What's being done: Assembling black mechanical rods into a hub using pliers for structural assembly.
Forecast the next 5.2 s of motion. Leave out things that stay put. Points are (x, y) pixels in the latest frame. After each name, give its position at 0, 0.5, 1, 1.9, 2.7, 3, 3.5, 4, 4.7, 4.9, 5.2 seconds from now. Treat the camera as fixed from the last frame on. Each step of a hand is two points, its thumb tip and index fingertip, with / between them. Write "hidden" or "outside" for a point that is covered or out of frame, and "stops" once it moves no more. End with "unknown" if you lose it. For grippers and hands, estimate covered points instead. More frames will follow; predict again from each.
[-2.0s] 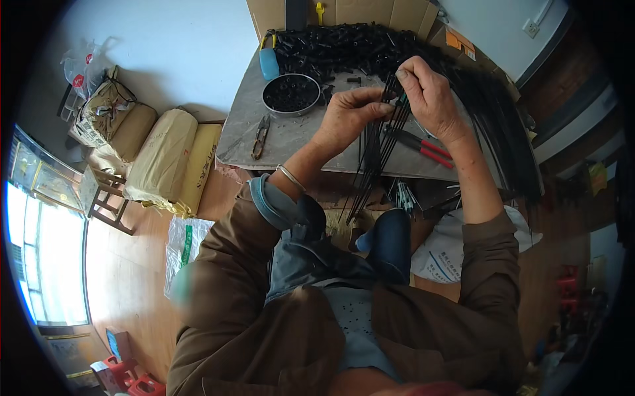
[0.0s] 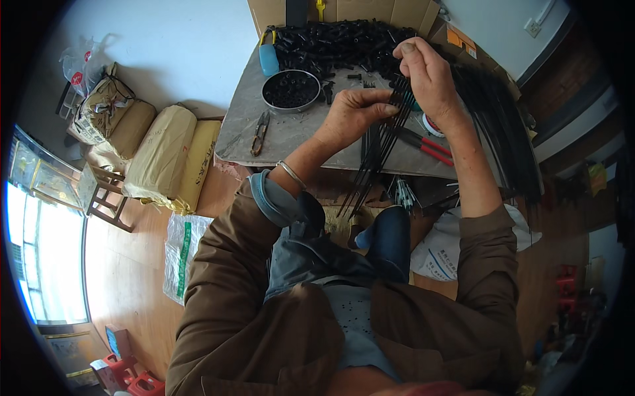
bundle of black hinged rods: (385, 139) (383, 145) (381, 145) (383, 149) (385, 150) (383, 152) (381, 147) (382, 146) (382, 156) (383, 155) (387, 153)
thin metal wire: hidden (392, 37) (415, 92) (419, 85) (415, 83) hidden hidden hidden (413, 95) (416, 99) (421, 105)
left hand: (390, 110)/(396, 99) (405, 109)/(407, 106) (405, 110)/(410, 106) (409, 113)/(412, 113) (412, 114)/(415, 116) (411, 116)/(412, 116) (382, 180)/(385, 133) (382, 172)/(377, 123) (379, 186)/(374, 137) unknown
right hand: (405, 46)/(399, 56) (395, 44)/(396, 49) (417, 93)/(414, 96) (431, 89)/(428, 84) (431, 89)/(430, 83) (406, 85)/(401, 76) (391, 81)/(387, 76) (392, 78)/(388, 71) (395, 81)/(392, 80) (376, 85)/(374, 82) (428, 91)/(427, 87)

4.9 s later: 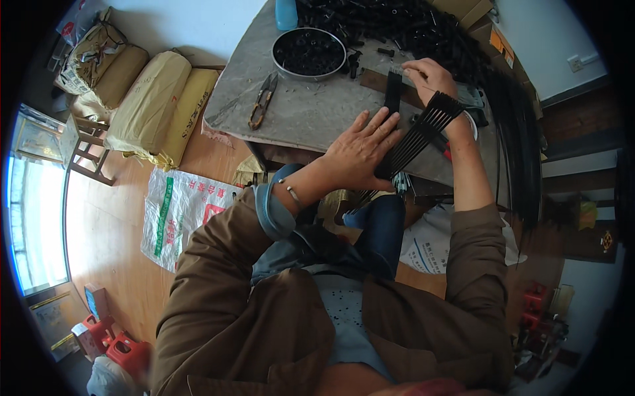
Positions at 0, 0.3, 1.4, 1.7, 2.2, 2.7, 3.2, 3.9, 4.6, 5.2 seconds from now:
bundle of black hinged rods: (405, 152) (410, 151) (390, 162) (377, 164) (371, 162) hidden hidden (398, 158) (401, 153) (405, 153)
thin metal wire: (457, 101) (461, 110) (410, 149) (396, 151) (386, 150) hidden hidden (426, 145) (437, 128) (446, 135)
thin metal wire: hidden hidden (408, 84) (408, 84) (405, 83) (402, 79) (402, 77) (397, 76) stops
right hand: (412, 69)/(411, 64) (461, 89)/(461, 84) (420, 87)/(420, 83) (420, 86)/(418, 83) (415, 85)/(415, 81) (411, 81)/(413, 79) (412, 78)/(412, 75) (408, 74)/(402, 73) (404, 70)/(404, 67) (405, 73)/(399, 71)

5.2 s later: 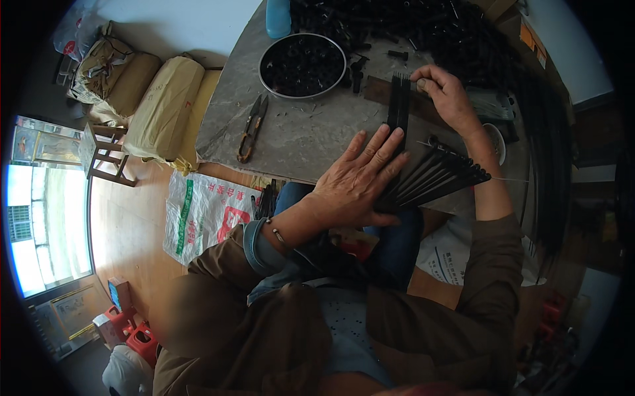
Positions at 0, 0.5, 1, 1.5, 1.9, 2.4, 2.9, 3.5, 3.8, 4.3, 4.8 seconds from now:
bundle of black hinged rods: (417, 183) (416, 175) (419, 178) (423, 180) (422, 176) (424, 176) (427, 183) stops
thin metal wire: (466, 162) (471, 136) (479, 141) (487, 147) (493, 138) (493, 136) (498, 157) (500, 164) (504, 168) (504, 163) (503, 157)
thin metal wire: (410, 79) (407, 78) (407, 79) (409, 79) (407, 79) (412, 80) (428, 93) (429, 91) (428, 94) (426, 86) hidden
right hand: (421, 80)/(414, 78) (418, 78)/(409, 72) (418, 80)/(411, 75) (422, 80)/(413, 76) (416, 79)/(412, 74) (421, 82)/(416, 73) (439, 90)/(435, 86) (438, 90)/(435, 85) (436, 94)/(435, 87) (438, 85)/(433, 81) (436, 70)/(433, 66)

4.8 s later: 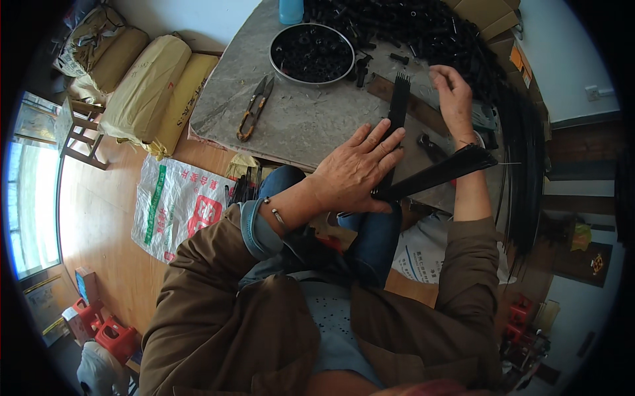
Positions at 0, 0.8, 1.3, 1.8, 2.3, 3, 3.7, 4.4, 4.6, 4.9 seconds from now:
bundle of black hinged rods: (417, 181) (409, 195) (410, 195) (410, 194) (411, 194) (414, 193) (384, 169) (344, 262) (329, 268) (387, 202)
thin metal wire: (489, 158) (471, 178) (473, 179) (474, 179) (475, 179) (475, 178) hidden hidden hidden hidden
thin metal wire: hidden hidden (420, 97) (420, 99) (419, 98) (409, 90) hidden hidden hidden hidden
left hand: (385, 209)/(401, 152) (380, 222)/(395, 161) (380, 221)/(398, 159) unknown
right hand: (432, 77)/(430, 73) (484, 110)/(486, 109) (432, 100)/(427, 94) (437, 102)/(431, 98) (436, 101)/(430, 97) (416, 89)/(413, 83) (403, 134)/(397, 115) (350, 278)/(350, 276) (346, 273)/(343, 261) (332, 309)/(318, 280)

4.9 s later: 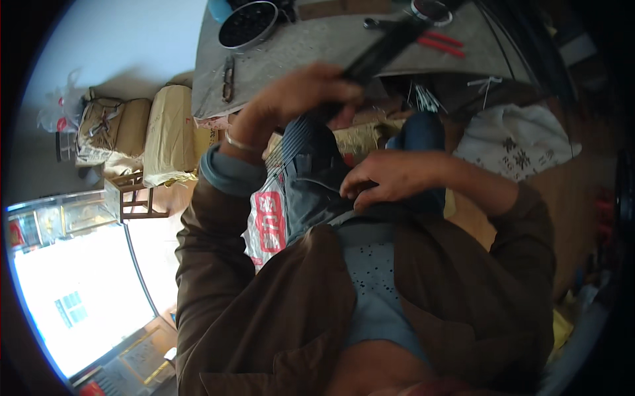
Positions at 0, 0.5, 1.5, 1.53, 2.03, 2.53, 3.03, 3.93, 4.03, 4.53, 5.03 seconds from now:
bundle of black hinged rods: (347, 79) (361, 100) (382, 174) (380, 176) (381, 178) (383, 162) (381, 163) (390, 143) (387, 141) (390, 140) (380, 147)
black plastic hub: hidden hidden hidden hidden hidden hidden hidden hidden hidden outside (338, 11)
thin metal wire: hidden hidden (375, 107) (373, 107) (381, 107) (389, 108) hidden hidden hidden hidden hidden
left hand: (356, 94)/(355, 104) (370, 125)/(375, 127) (384, 109)/(399, 121) (384, 111)/(397, 119) (385, 121)/(391, 111) (375, 115)/(390, 106) (371, 117)/(387, 103) outside outside outside (353, 23)/(353, 25)
right hand: (361, 214)/(342, 191) (359, 184)/(358, 176) (523, 70)/(437, 16) (514, 69)/(452, 25) (408, 107)/(406, 113) (417, 110)/(412, 113) (373, 139)/(360, 136) (386, 119)/(376, 116) (386, 119)/(375, 115) (384, 117)/(374, 115) (378, 114)/(368, 115)

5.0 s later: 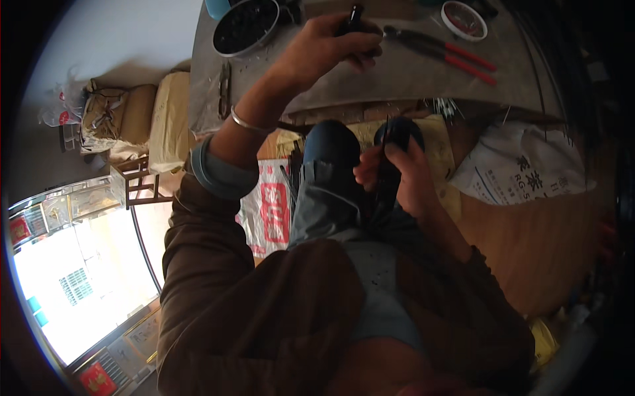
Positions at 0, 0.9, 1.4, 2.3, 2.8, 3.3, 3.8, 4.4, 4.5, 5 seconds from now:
bundle of black hinged rods: (387, 183) (374, 210) (375, 209) (374, 211) (372, 213) (371, 214) (367, 215) (371, 207) stops
black plastic hub: (354, 20) (334, 113) (331, 113) (329, 113) (328, 113) (329, 111) (330, 108) (327, 139) (322, 138) (323, 144)
left hand: (371, 39)/(372, 37) (355, 117)/(360, 106) (357, 116)/(361, 107) (355, 115)/(359, 104) (356, 116)/(361, 113) (360, 117)/(360, 116) (364, 121)/(359, 114) (359, 151)/(356, 135) (357, 149)/(354, 134) (355, 153)/(358, 138)
right hand: (389, 146)/(378, 145) (373, 167)/(366, 163) (375, 168)/(368, 164) (375, 169)/(366, 165) (375, 167)/(365, 169) (374, 168)/(365, 169) (369, 168)/(363, 166) (364, 169)/(361, 159) (362, 170)/(362, 159) (366, 166)/(358, 165)

